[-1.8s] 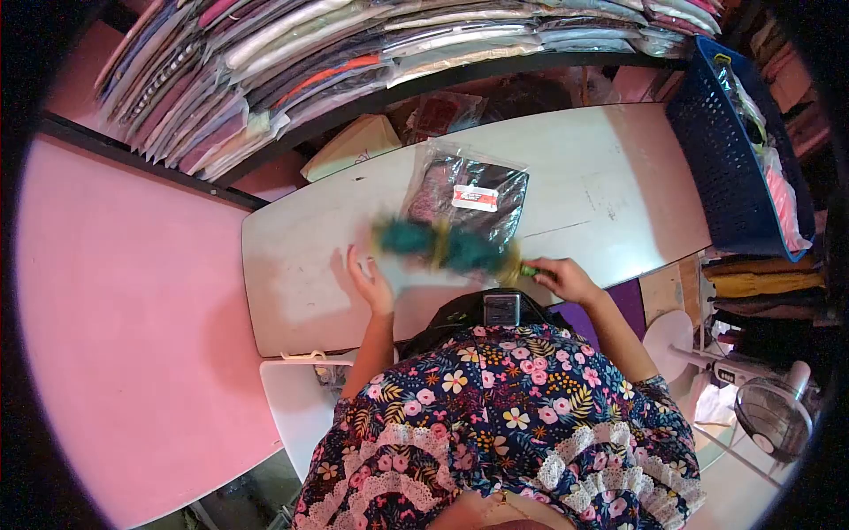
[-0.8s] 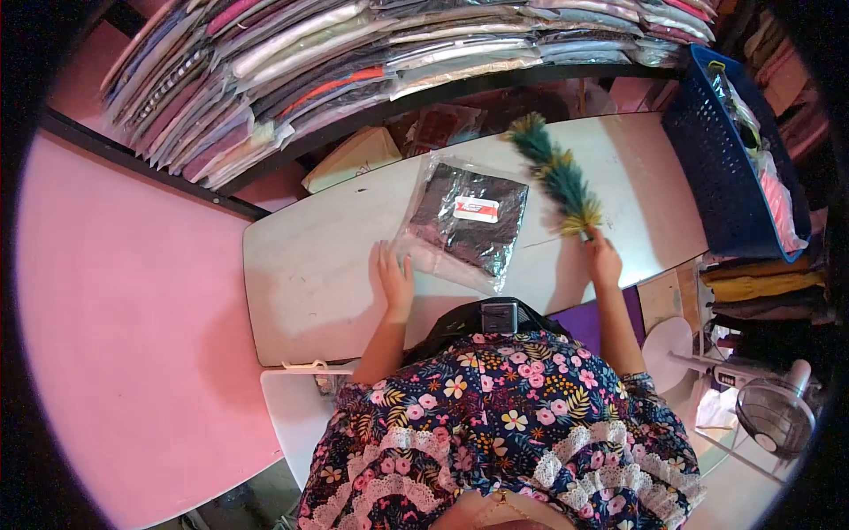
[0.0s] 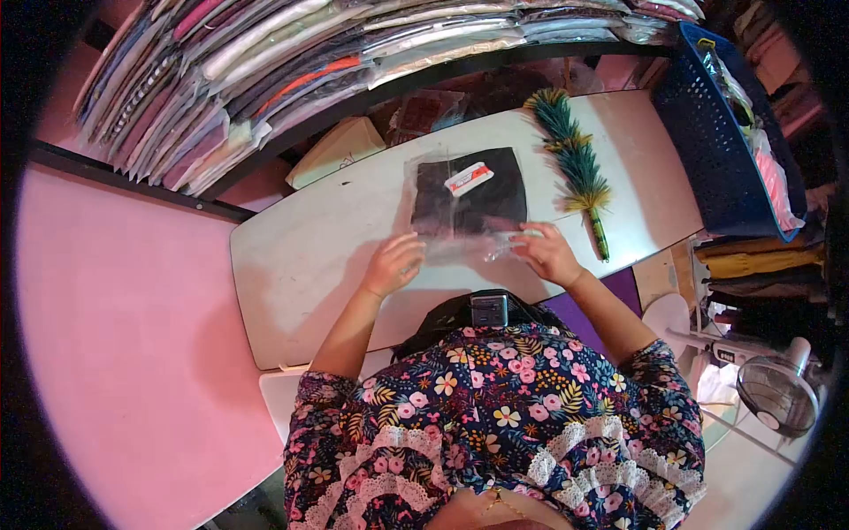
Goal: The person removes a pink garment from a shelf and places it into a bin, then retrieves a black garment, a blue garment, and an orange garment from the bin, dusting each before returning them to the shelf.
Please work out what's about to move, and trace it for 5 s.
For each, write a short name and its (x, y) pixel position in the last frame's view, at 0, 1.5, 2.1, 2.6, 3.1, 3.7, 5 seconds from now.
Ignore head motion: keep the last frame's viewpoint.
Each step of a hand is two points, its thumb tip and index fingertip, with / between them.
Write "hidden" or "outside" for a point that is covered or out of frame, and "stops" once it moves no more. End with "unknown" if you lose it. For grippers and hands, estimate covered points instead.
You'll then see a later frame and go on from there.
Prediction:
bagged dark garment with red and white label: (467, 201) (479, 195) (489, 173) (592, 190) (648, 139) hidden hidden
left hand: (415, 262)/(421, 253) (435, 214)/(425, 213) (449, 200)/(417, 174) (536, 198)/(529, 171) (585, 155)/(583, 146) (529, 265)/(471, 262) (519, 274)/(456, 268)
right hand: (525, 253)/(517, 246) (457, 252)/(451, 218) (502, 206)/(508, 176) (624, 157)/(601, 141) (673, 117)/(641, 74) unknown

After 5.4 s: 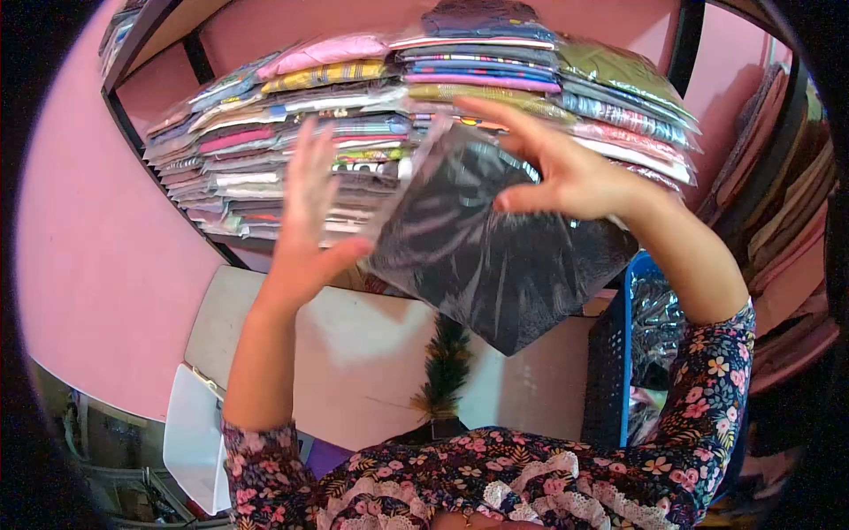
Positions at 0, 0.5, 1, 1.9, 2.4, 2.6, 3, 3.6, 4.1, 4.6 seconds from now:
bagged dark garment with red and white label: (491, 238) (487, 160) outside (475, 4) (481, 7) (471, 10) (471, 10) hidden hidden hidden
left hand: (374, 238)/(306, 125) (404, 112)/(387, 93) outside (422, 18)/outside (422, 149)/(444, 123) (394, 332)/(403, 317) (337, 479)/(326, 465) (337, 483)/(330, 475) (280, 489)/(277, 483) (225, 466)/(233, 459)
right hand: (503, 210)/(462, 102) (651, 84)/(661, 27) outside (509, 13)/(495, 0) (517, 38)/(513, 1) (532, 30)/outside (484, 198)/(486, 170) (394, 391)/(383, 373) (358, 389)/(371, 368) (361, 381)/(375, 361)

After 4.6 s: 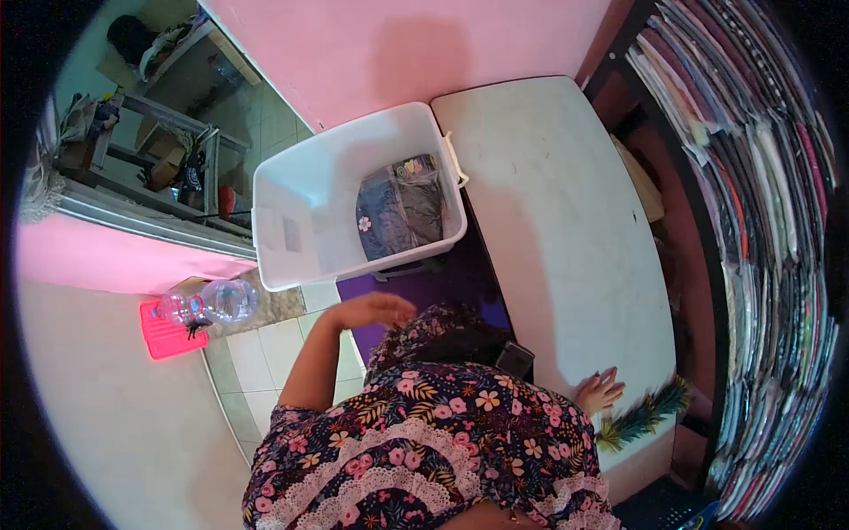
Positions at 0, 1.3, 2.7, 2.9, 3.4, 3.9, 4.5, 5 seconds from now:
green and yellow feather duster: (639, 417) (639, 417) (639, 370) (641, 358) (611, 304) (587, 285) (605, 285) (601, 263)
bagged black garment with small white label: (419, 209) (438, 209) (622, 288) stops
left hand: (398, 320)/(412, 313) (412, 209)/(423, 193) (572, 254)/(575, 218) (571, 253)/(574, 233) (531, 203)/(538, 192) (531, 192)/(536, 178) (548, 245)/(560, 238) (546, 242)/(559, 237)
right hand: (597, 372)/(617, 370) (573, 338)/(599, 328) (600, 395)/(608, 398) (595, 388)/(602, 387) (579, 365)/(593, 357) (572, 356)/(585, 345) (602, 353)/(612, 341) (596, 332)/(604, 322)

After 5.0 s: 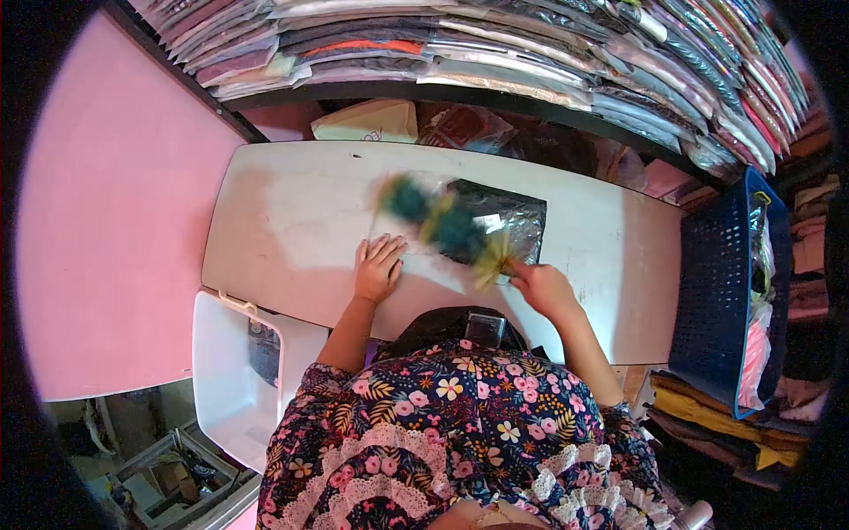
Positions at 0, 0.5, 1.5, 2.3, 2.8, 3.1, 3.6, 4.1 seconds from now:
green and yellow feather duster: (451, 231) (460, 248) (532, 232) (457, 240) (455, 219) (478, 197) (498, 224) (496, 236)
right hand: (513, 282)/(510, 265) (524, 297)/(522, 281) (549, 307)/(553, 292) (513, 299)/(512, 278) (500, 278)/(500, 260) (509, 261)/(514, 243) (535, 294)/(539, 276) (537, 303)/(541, 285)

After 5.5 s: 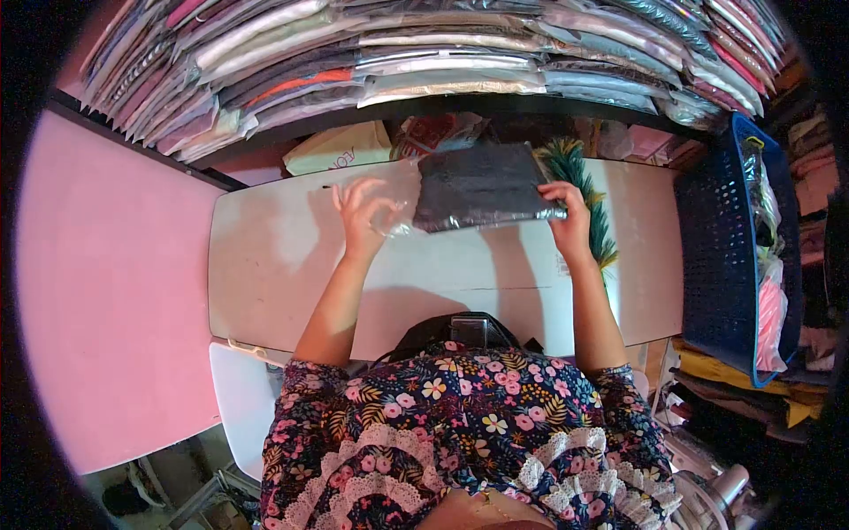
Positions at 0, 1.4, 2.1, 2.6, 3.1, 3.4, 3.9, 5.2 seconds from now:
green and yellow feather duster: (593, 219) (443, 212) (450, 210) (439, 217) (443, 249) (522, 211) (489, 236) (425, 269)
bagged black garment with small white label: (475, 189) (472, 220) stops
left hand: (391, 205)/(389, 202) (407, 271)/(397, 238) (408, 276)/(411, 257) (402, 276)/(395, 253) (408, 277)/(410, 256) (409, 272)/(412, 251) (407, 269)/(411, 248) (407, 273)/(398, 249)
right hand: (545, 211)/(547, 195) (505, 274)/(503, 261) (506, 260)/(505, 246) (498, 262)/(498, 247) (516, 284)/(511, 268) (549, 278)/(551, 266) (547, 293)/(550, 278) (494, 291)/(489, 274)

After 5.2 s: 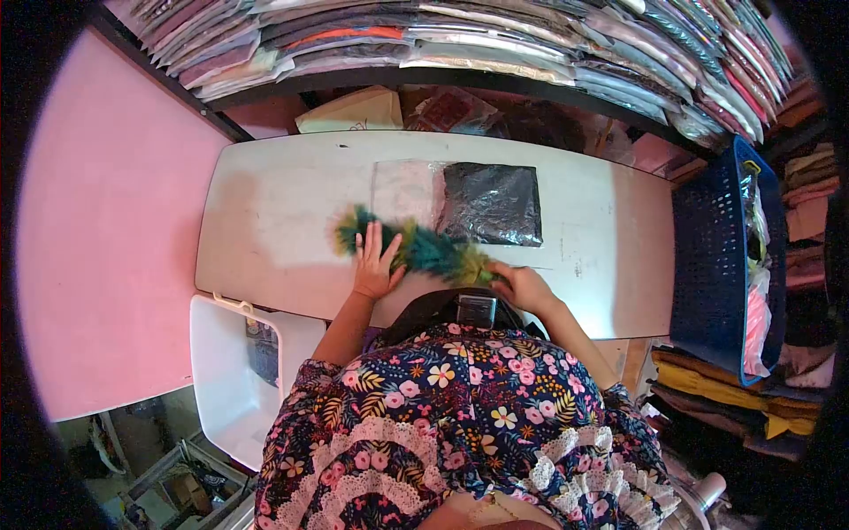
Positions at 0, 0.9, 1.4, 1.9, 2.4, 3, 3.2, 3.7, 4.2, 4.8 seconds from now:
green and yellow feather duster: (427, 252) (508, 203) (492, 216) (596, 216) stops
bagged black garment with small white label: (483, 204) (483, 204) (483, 204) (483, 204) (474, 245) (492, 122) (473, 205) (471, 218) (475, 218) (479, 200)
left hand: (401, 260)/(396, 232) (400, 258)/(405, 238) (397, 256)/(404, 237) (419, 268)/(428, 270) (415, 246)/(417, 249) (437, 187)/(439, 176) (426, 263)/(431, 256) (432, 238)/(422, 233) (419, 245)/(439, 226) (424, 187)/(422, 181)
right hand: (493, 285)/(489, 267) (531, 270)/(536, 256) (538, 285)/(542, 271) (546, 228)/(554, 207) (482, 206)/(492, 199) (527, 179)/(523, 170) (500, 264)/(494, 259) (495, 255)/(496, 252) (506, 252)/(494, 229) (521, 202)/(518, 200)

